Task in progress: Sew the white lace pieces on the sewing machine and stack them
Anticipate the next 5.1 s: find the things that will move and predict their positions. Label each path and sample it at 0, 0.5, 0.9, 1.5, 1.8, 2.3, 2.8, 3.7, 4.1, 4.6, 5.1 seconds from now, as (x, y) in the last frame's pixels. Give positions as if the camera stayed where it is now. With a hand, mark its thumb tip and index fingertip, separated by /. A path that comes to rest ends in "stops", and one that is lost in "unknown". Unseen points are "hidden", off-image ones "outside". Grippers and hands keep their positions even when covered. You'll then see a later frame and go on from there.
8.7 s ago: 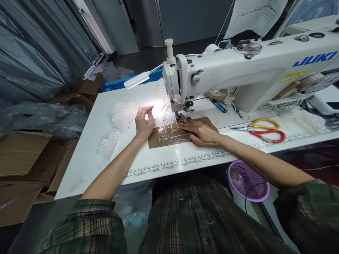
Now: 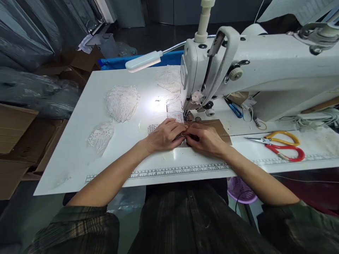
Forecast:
white lace piece: (168, 132) (170, 131) (171, 129) (171, 129) (171, 129) (172, 129) (171, 129) (172, 124) (173, 122) (173, 120) (174, 118)
left hand: (183, 137)/(187, 133) (183, 134)/(184, 135) (182, 133)/(185, 133) (182, 134)/(185, 134) (183, 135)/(185, 133) (181, 131)/(183, 126) (182, 131)/(183, 126) (181, 128)/(186, 124) stops
right hand: (188, 137)/(183, 137) (193, 127)/(188, 126) (192, 130)/(183, 126) (195, 132)/(185, 129) (193, 135)/(183, 132) (193, 135)/(184, 132) (192, 136)/(184, 133) (192, 135)/(183, 131) stops

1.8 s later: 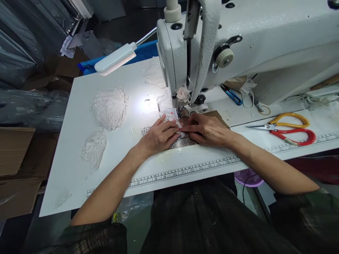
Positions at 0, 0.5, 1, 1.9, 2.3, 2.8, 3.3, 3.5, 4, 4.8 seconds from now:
white lace piece: (165, 130) (166, 130) (165, 130) (166, 125) (166, 122) (166, 120) (166, 118) (166, 117) (165, 113) (166, 113)
left hand: (179, 135)/(180, 132) (176, 131)/(178, 125) (177, 131)/(178, 125) (176, 128)/(181, 122) (175, 127)/(181, 122) (175, 128)/(180, 122) (176, 126)/(180, 122) (176, 125)/(180, 121) (177, 120)/(179, 116) (177, 125)/(178, 125)
right hand: (189, 133)/(179, 131) (189, 133)/(179, 131) (189, 135)/(180, 132) (188, 133)/(179, 130) (187, 133)/(178, 129) (187, 132)/(178, 129) (186, 131)/(178, 127) (187, 130)/(178, 126) (188, 126)/(179, 121) (194, 120)/(189, 119)

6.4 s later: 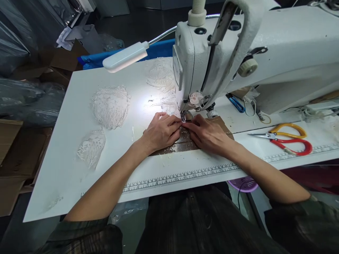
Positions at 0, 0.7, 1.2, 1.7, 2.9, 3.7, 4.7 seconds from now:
white lace piece: (170, 111) (168, 109) (168, 106) (165, 102) stops
white lace piece: hidden hidden hidden hidden (151, 140) (190, 177) (184, 147)
left hand: (180, 129)/(183, 128) (183, 131)/(182, 121) (181, 127)/(181, 117) (172, 111)/(175, 109) (142, 126)/(143, 128) (198, 165)/(197, 157) (187, 136)/(185, 138)
right hand: (191, 131)/(183, 126) (197, 115)/(197, 128) (211, 126)/(203, 123) (210, 133)/(203, 125) (209, 134)/(203, 125) (195, 174)/(178, 153) (196, 133)/(189, 127)

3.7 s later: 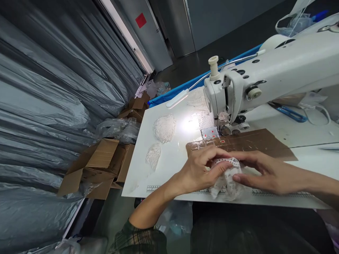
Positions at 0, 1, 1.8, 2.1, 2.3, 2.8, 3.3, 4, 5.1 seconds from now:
white lace piece: (227, 178) (223, 157) (204, 149) (211, 147) (206, 146) (213, 152) (209, 154) (209, 154) (211, 143)
left hand: (232, 166)/(232, 161) (225, 147)/(223, 149) (215, 135)/(211, 135) (215, 147)/(212, 142) (217, 157)/(216, 157) (224, 162)/(218, 151) (216, 143)/(209, 141) (213, 142)/(210, 145) (213, 149)/(213, 150)
right hand: (233, 177)/(215, 158) (234, 144)/(226, 138) (209, 154)/(218, 153) (236, 139)/(235, 141) (226, 143)/(218, 139) (231, 140)/(223, 138) (220, 154)/(221, 144) (219, 158)/(224, 161) (241, 151)/(232, 153)

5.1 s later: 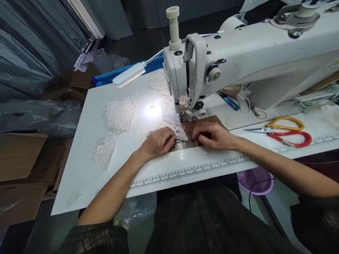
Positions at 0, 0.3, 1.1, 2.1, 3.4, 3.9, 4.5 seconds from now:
left hand: (174, 138)/(175, 139) (180, 144)/(181, 139) (177, 138)/(179, 139) (177, 140)/(180, 141) (181, 145)/(181, 145) (181, 143)/(182, 142) (181, 145)/(184, 144)
right hand: (198, 138)/(191, 140) (194, 149)/(183, 146) (189, 133)/(180, 127) (190, 133)/(180, 128) (185, 131)/(178, 124) (198, 134)/(185, 130) (193, 136)/(183, 130)

